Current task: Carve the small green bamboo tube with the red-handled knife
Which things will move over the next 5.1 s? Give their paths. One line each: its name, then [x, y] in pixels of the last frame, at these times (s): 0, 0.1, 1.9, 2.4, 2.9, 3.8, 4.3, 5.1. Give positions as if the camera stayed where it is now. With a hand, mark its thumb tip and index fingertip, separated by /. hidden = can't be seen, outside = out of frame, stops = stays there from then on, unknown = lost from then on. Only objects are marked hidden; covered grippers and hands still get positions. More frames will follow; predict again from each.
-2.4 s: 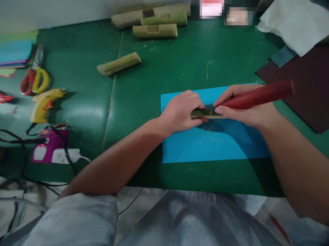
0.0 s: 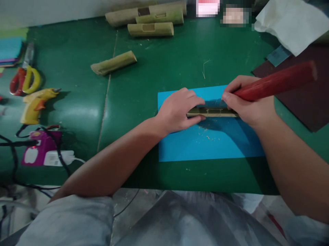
red-handled carving knife: [266, 86] [269, 90] [176, 78] [173, 97] [170, 112] [167, 109] [170, 103] [169, 105]
small thin green bamboo tube: [212, 112] [212, 112] [210, 109] [199, 117] stops
left hand: [202, 115]/[202, 107] [204, 115]/[203, 108] [189, 90]/[187, 59] unknown
right hand: [215, 95]/[226, 100] [217, 92]/[225, 97] [219, 112]/[221, 103] [207, 118]/[204, 114] [199, 119]/[203, 115] stops

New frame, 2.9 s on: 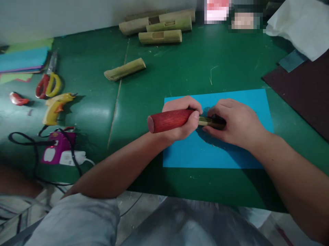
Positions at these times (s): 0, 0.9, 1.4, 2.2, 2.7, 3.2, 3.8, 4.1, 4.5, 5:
red-handled carving knife: [176, 119] [173, 116] [176, 110] [175, 112] [176, 110] [178, 107] [178, 111] [184, 108] [188, 98] [186, 99]
left hand: [199, 112]/[201, 118] [200, 113]/[195, 122] [200, 115]/[196, 122] [204, 107]/[195, 119] [203, 112]/[195, 123] [205, 107]/[196, 118] [206, 114]/[196, 122] [206, 106]/[198, 115] [202, 101]/[194, 109] [203, 102]/[194, 111]
right hand: [205, 125]/[209, 121] [205, 125]/[211, 124] [205, 124]/[211, 124] [206, 125]/[210, 123] [206, 125]/[211, 124] [207, 125]/[211, 124] [207, 124]/[211, 124] [207, 120]/[211, 120] [204, 119]/[208, 120] [201, 120]/[206, 121]

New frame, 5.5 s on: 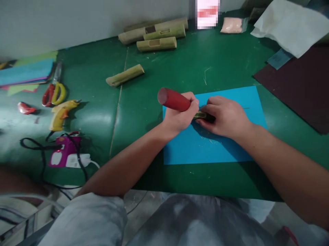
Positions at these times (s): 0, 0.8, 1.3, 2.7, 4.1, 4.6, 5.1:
red-handled carving knife: [178, 102] [172, 101] [170, 105] [171, 109] [252, 99] [249, 96] [243, 95]
small thin green bamboo tube: [199, 115] [198, 115] [198, 115] [199, 118] [213, 113] [214, 117] [213, 118]
left hand: [198, 101]/[190, 112] [196, 106]/[187, 115] [197, 105]/[189, 115] [195, 97]/[196, 95] [206, 120]/[202, 113] [210, 121]/[207, 115] [211, 121]/[207, 117]
right hand: [198, 118]/[204, 119] [197, 118]/[202, 118] [198, 119]/[202, 118] [204, 119]/[203, 116] [214, 95]/[216, 101] [211, 97]/[215, 105] [208, 102]/[214, 108]

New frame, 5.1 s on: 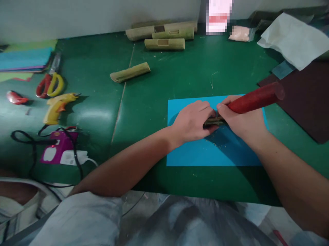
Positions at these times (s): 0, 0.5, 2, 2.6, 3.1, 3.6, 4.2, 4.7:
red-handled carving knife: [249, 102] [233, 101] [242, 96] [244, 94] [234, 92] [237, 87] [256, 97] [256, 96]
right hand: [214, 106]/[220, 112] [209, 106]/[219, 112] [208, 92]/[221, 106] [209, 99]/[218, 104] [207, 103]/[218, 107] [213, 99]/[221, 102] [221, 104]/[227, 113] [220, 105]/[226, 114]

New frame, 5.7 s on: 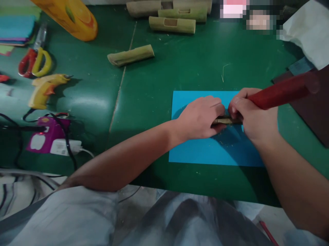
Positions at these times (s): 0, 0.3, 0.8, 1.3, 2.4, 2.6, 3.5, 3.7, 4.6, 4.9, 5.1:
red-handled carving knife: [274, 95] [263, 91] [284, 80] [273, 82] [269, 81] [267, 81] [276, 82] [273, 81] [257, 78] [261, 78] [262, 75]
small thin green bamboo tube: [226, 121] [225, 119] [226, 118] [226, 119] [225, 117] [225, 117] [225, 116] [224, 115] stops
left hand: [219, 122]/[219, 120] [224, 124]/[220, 115] [221, 122]/[216, 115] [220, 123]/[217, 115] [221, 122]/[215, 114] [221, 122]/[216, 115] [218, 121]/[219, 111] [219, 118]/[216, 113] [222, 117]/[221, 109] [219, 118]/[221, 111] [218, 118]/[216, 110]
right hand: [225, 98]/[237, 112] [223, 98]/[235, 107] [233, 86]/[248, 106] [229, 94]/[236, 104] [230, 91]/[236, 102] [230, 95]/[236, 102] [233, 93]/[239, 102] [232, 93]/[239, 101] [220, 87]/[235, 98] [222, 86]/[237, 98] [220, 84]/[234, 96]

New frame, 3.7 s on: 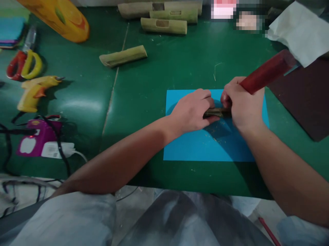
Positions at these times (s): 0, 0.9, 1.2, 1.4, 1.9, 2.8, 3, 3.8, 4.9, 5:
red-handled carving knife: [260, 78] [245, 76] [249, 76] [250, 73] [247, 74] [252, 72] [248, 73] [250, 71] [247, 70] [241, 69]
right hand: [223, 91]/[229, 98] [212, 86]/[226, 96] [213, 85]/[227, 95] [212, 83]/[225, 94] [211, 80]/[224, 94] [218, 81]/[224, 95] [216, 85]/[225, 93] [216, 84]/[224, 95] [212, 81]/[224, 93] [210, 80]/[227, 91]

